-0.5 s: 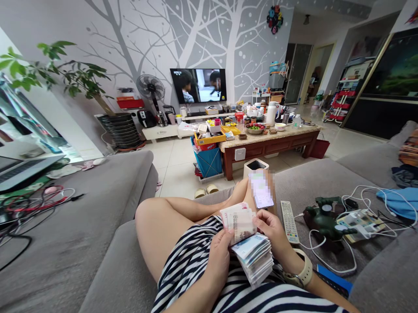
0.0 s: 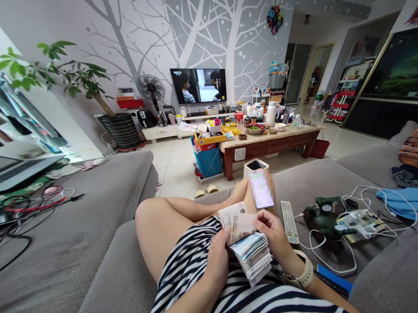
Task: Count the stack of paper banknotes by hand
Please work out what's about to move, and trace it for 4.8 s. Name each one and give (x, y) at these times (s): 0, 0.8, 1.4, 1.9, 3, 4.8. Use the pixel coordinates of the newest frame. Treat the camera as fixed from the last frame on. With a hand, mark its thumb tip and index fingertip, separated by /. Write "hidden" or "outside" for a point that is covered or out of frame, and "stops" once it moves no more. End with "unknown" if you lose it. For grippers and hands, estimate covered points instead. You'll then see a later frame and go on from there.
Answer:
right hand: (253, 220)/(255, 226) (251, 225)/(254, 230) (254, 221)/(254, 228) (254, 218)/(259, 224) (255, 222)/(254, 228) (282, 197)/(276, 205)

